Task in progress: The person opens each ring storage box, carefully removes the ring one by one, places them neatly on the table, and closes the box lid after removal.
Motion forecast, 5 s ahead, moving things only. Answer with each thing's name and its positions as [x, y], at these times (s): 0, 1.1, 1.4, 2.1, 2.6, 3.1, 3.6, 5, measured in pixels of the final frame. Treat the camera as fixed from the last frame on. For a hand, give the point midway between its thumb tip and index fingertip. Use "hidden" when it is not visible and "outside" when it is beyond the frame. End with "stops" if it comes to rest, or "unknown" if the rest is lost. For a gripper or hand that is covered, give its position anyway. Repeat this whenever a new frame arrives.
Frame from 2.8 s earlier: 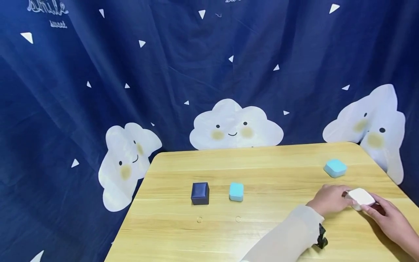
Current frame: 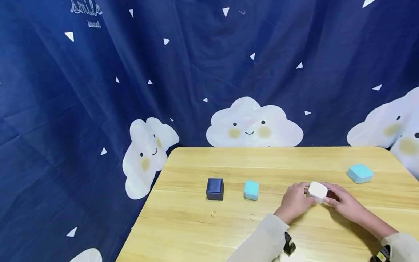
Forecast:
white ring box: [318, 191] [297, 192] [291, 191] [288, 192] stops
left hand: [316, 194] [299, 193] [293, 193] [288, 195] stops
right hand: [322, 192] [300, 190] [294, 190] [292, 188] [290, 191] [290, 191] [290, 190] [289, 182]

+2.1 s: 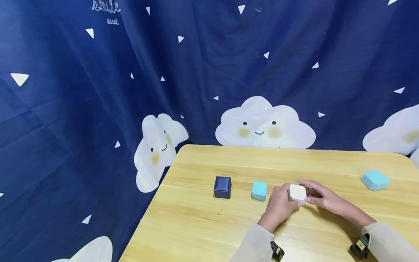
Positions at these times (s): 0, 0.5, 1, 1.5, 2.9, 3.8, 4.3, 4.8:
right hand: [301, 191] [300, 194] [300, 194] [300, 193] [299, 184] [307, 181] [305, 192] [301, 194]

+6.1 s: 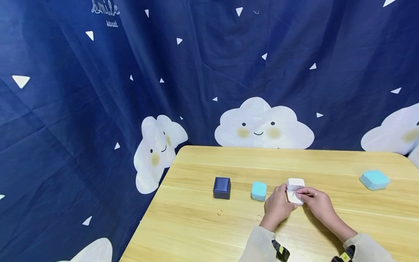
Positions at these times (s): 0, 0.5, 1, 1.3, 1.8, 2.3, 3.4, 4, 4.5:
silver ring: [295, 194] [296, 195] [295, 194] [297, 196] [300, 201] [300, 212] [299, 225] stops
right hand: [298, 195] [298, 194] [297, 193] [299, 196] [301, 202] [302, 212] [300, 227] [300, 227] [298, 223]

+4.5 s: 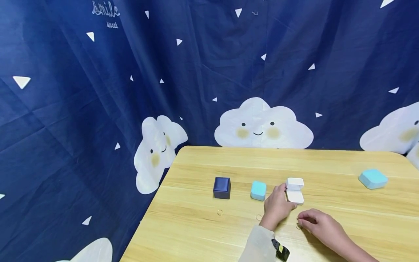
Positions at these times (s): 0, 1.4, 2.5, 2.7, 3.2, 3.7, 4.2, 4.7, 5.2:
right hand: [298, 222] [298, 175] [298, 181] [298, 182] [299, 183] [299, 185] [299, 188] [300, 193] [300, 195]

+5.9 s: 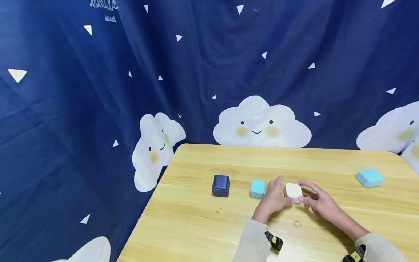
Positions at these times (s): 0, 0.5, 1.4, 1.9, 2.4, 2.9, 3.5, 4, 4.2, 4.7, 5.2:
turquoise ring box: [370, 178] [370, 178] [368, 176] [369, 176] [369, 176] [367, 177] [362, 185] [357, 189] [355, 191] [353, 194] [350, 199]
left hand: [289, 188] [304, 173] [345, 173] [350, 174] [356, 179] [354, 184] [354, 188] [354, 189] [354, 190] [354, 196] [349, 200]
right hand: [301, 190] [324, 177] [366, 172] [379, 175] [376, 177] [376, 180] [367, 188] [363, 192] [362, 194] [359, 197] [355, 199]

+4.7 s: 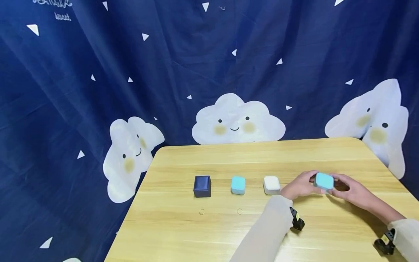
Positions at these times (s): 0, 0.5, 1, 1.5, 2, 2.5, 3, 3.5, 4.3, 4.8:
turquoise ring box: [324, 182] [321, 186] [318, 188] [315, 189] stops
left hand: [325, 184] [320, 187] [318, 189] [314, 190] [308, 190] stops
right hand: [329, 183] [326, 186] [323, 187] [319, 188] [316, 188] stops

